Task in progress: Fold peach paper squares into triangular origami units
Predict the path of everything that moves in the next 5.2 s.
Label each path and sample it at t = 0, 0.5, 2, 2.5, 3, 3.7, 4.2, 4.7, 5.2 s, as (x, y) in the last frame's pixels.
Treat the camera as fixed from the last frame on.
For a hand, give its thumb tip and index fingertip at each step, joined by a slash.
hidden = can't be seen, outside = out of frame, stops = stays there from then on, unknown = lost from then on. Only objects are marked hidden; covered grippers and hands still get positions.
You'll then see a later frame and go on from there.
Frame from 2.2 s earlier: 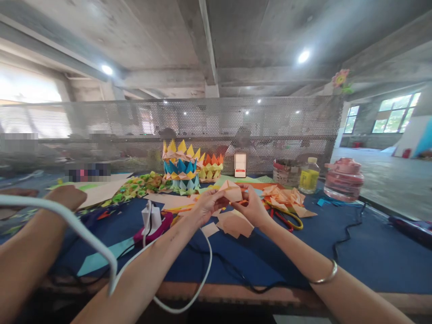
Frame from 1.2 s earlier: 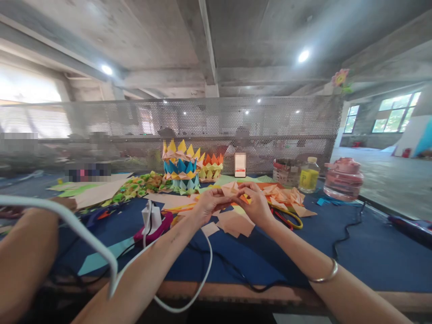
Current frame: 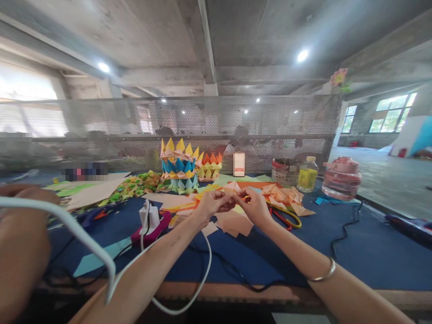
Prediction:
right hand: (234, 195)/(237, 198) (234, 196)/(237, 199) (234, 196)/(240, 189) (234, 198)/(240, 190) (235, 197)/(239, 190) (233, 197)/(232, 193) (234, 196)/(234, 198) (233, 196)/(229, 195) (234, 196)/(228, 194)

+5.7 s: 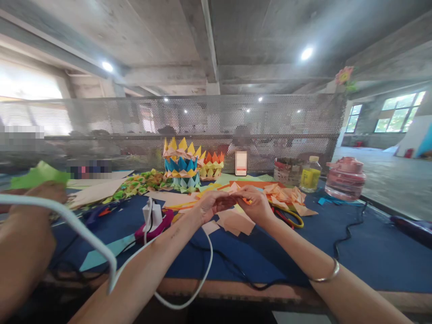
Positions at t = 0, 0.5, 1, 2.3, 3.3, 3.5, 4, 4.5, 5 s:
right hand: (237, 197)/(229, 195) (243, 187)/(246, 180) (234, 195)/(241, 185) (235, 195)/(241, 187) (235, 198)/(236, 200) (236, 195)/(238, 198) (234, 196)/(235, 195) (234, 196)/(232, 196) (236, 198)/(231, 196)

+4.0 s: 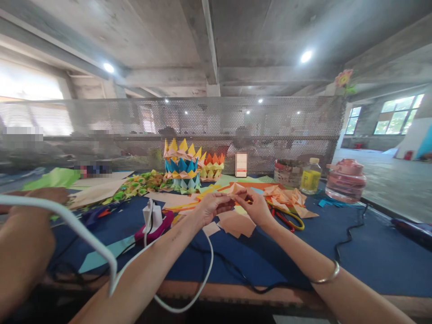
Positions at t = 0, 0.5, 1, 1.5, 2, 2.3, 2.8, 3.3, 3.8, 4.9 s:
right hand: (235, 197)/(235, 196) (235, 198)/(233, 197) (237, 200)/(231, 197) (241, 202)/(233, 204) (235, 195)/(237, 203) (234, 198)/(237, 205) (241, 190)/(240, 191) (238, 197)/(243, 194) (236, 199)/(236, 200) (235, 198)/(233, 198)

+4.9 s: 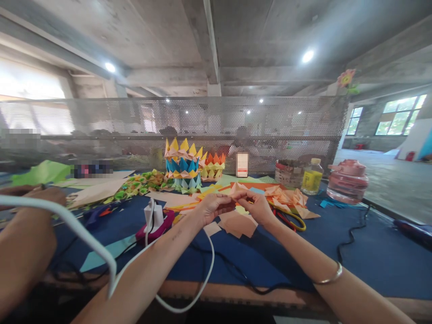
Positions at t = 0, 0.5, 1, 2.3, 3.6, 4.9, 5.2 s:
right hand: (237, 199)/(235, 199) (238, 200)/(235, 201) (240, 203)/(234, 203) (236, 199)/(242, 187) (238, 200)/(241, 188) (237, 200)/(238, 201) (236, 200)/(237, 198)

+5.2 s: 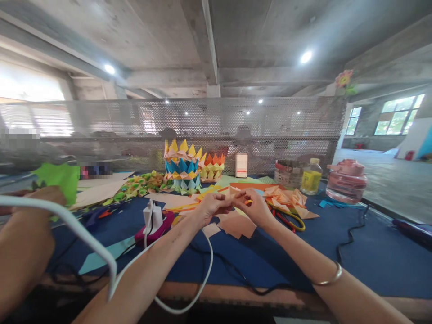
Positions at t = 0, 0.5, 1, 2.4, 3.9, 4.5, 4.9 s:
left hand: (236, 202)/(233, 203) (236, 200)/(235, 202) (232, 199)/(233, 199) (234, 197)/(232, 199) (237, 198)/(233, 202) (234, 196)/(229, 199) (235, 195)/(232, 192)
right hand: (235, 201)/(237, 199) (236, 198)/(237, 199) (235, 198)/(233, 197) (238, 196)/(238, 191) (234, 197)/(243, 208) (234, 197)/(235, 199) (239, 197)/(242, 201)

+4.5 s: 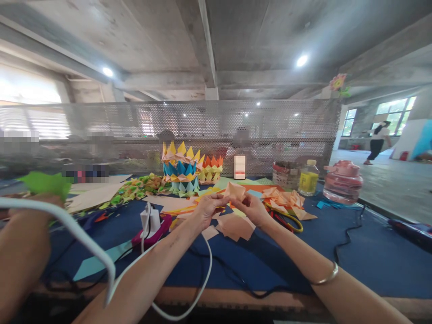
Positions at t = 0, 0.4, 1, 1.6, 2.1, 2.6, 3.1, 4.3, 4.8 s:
left hand: (232, 198)/(227, 201) (233, 197)/(230, 193) (228, 192)/(225, 193) (226, 191)/(225, 193) (230, 194)/(229, 195) (231, 192)/(231, 194) (230, 196)/(227, 196) (233, 197)/(228, 192) (228, 194)/(225, 190)
right hand: (232, 199)/(233, 201) (237, 199)/(240, 203) (234, 200)/(236, 203) (237, 192)/(237, 199) (238, 192)/(236, 199) (238, 193)/(236, 199) (234, 198)/(233, 201) stops

